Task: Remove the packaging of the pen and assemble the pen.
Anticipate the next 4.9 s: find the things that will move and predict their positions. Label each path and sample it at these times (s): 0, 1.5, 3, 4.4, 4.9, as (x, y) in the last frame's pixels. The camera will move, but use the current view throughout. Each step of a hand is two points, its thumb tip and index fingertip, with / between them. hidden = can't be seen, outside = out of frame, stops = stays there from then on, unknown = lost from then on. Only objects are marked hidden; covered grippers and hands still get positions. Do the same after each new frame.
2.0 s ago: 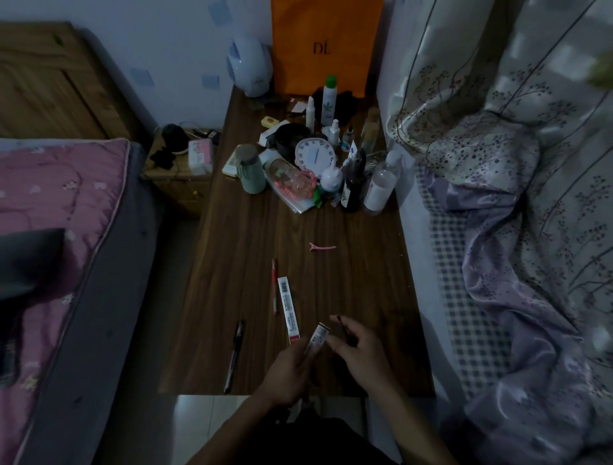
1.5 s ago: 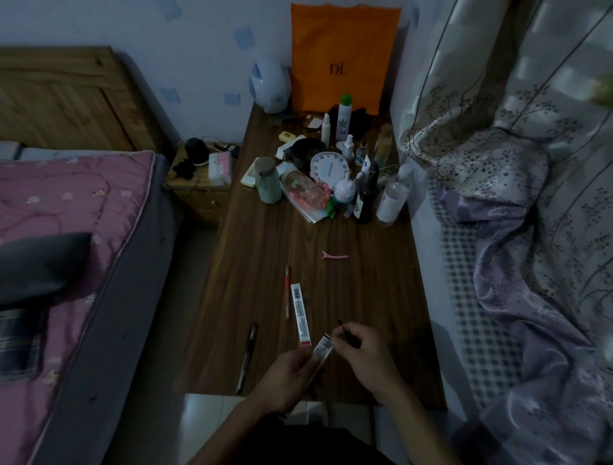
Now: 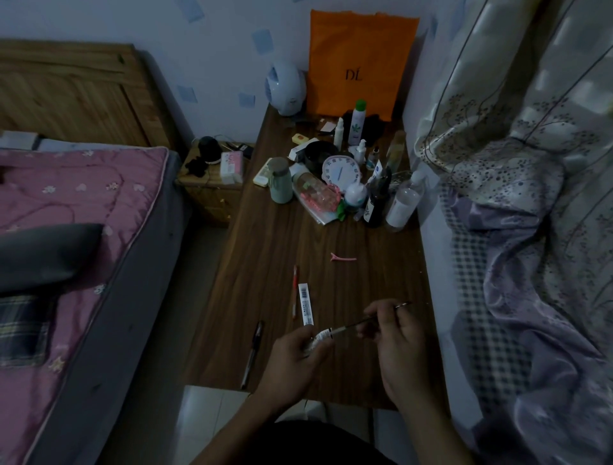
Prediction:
white refill sleeve with black end: (308, 347) (311, 342) (313, 334) (316, 346) (315, 347)
thin black pen refill: (369, 319) (378, 312) (381, 305) (352, 313) (344, 320)
left hand: (330, 338)/(334, 342) (337, 341)/(338, 335) (339, 334)/(345, 335) (340, 333)/(343, 341) (338, 332)/(337, 344)
right hand: (379, 304)/(362, 310) (390, 296)/(375, 304) (396, 283)/(377, 294) (346, 296)/(338, 298) (356, 298)/(352, 284)

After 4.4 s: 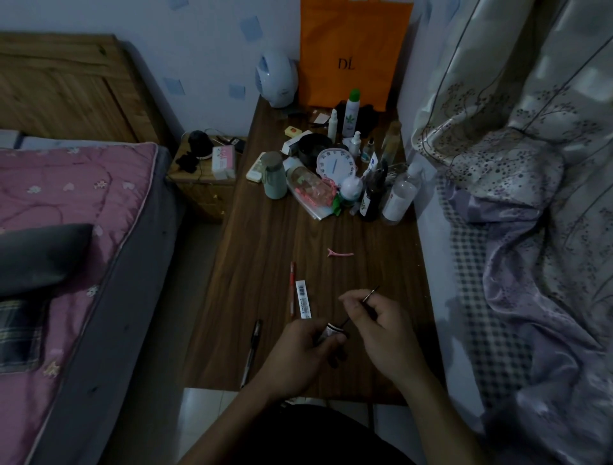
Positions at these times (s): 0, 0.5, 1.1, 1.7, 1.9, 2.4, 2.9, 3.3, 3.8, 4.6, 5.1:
white refill sleeve with black end: (316, 348) (315, 349) (315, 347) (320, 337) (324, 337) (324, 332) (320, 339) (312, 355) (312, 356) (307, 356) (316, 353)
thin black pen refill: (352, 314) (344, 321) (337, 321) hidden hidden hidden hidden hidden hidden hidden hidden
left hand: (340, 334)/(343, 342) (338, 334)/(338, 346) (339, 331)/(341, 342) (340, 333)/(345, 336) (335, 334)/(340, 339) (335, 328)/(337, 337) (339, 320)/(342, 332) (329, 309)/(343, 328) (327, 308)/(339, 332) (316, 318)/(323, 328) (322, 342)/(322, 350)
right hand: (345, 297)/(338, 300) (355, 299)/(352, 285) (350, 305)/(341, 292) (348, 308)/(345, 298) (352, 305)/(351, 295) (351, 303)/(353, 292) (343, 307)/(334, 308) (341, 312)/(330, 312) (334, 311)/(327, 314) (322, 315)/(320, 316) (324, 314)/(323, 309)

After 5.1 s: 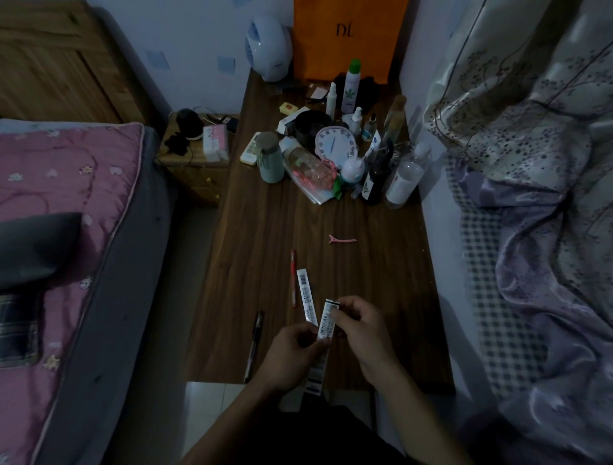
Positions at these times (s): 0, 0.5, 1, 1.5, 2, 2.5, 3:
white refill sleeve with black end: (322, 350) (325, 350) (329, 349) (344, 355) stops
left hand: (328, 338)/(328, 347) (332, 339)/(333, 340) (334, 339)/(333, 342) (326, 337)/(326, 339) (299, 332)/(305, 334) (293, 330)/(296, 334) (276, 330)/(279, 335)
right hand: (329, 309)/(327, 303) (334, 315)/(330, 308) (335, 310)/(334, 308) (346, 321)/(347, 315) (342, 325)/(345, 321) (344, 322)/(347, 321) (348, 333)/(345, 332)

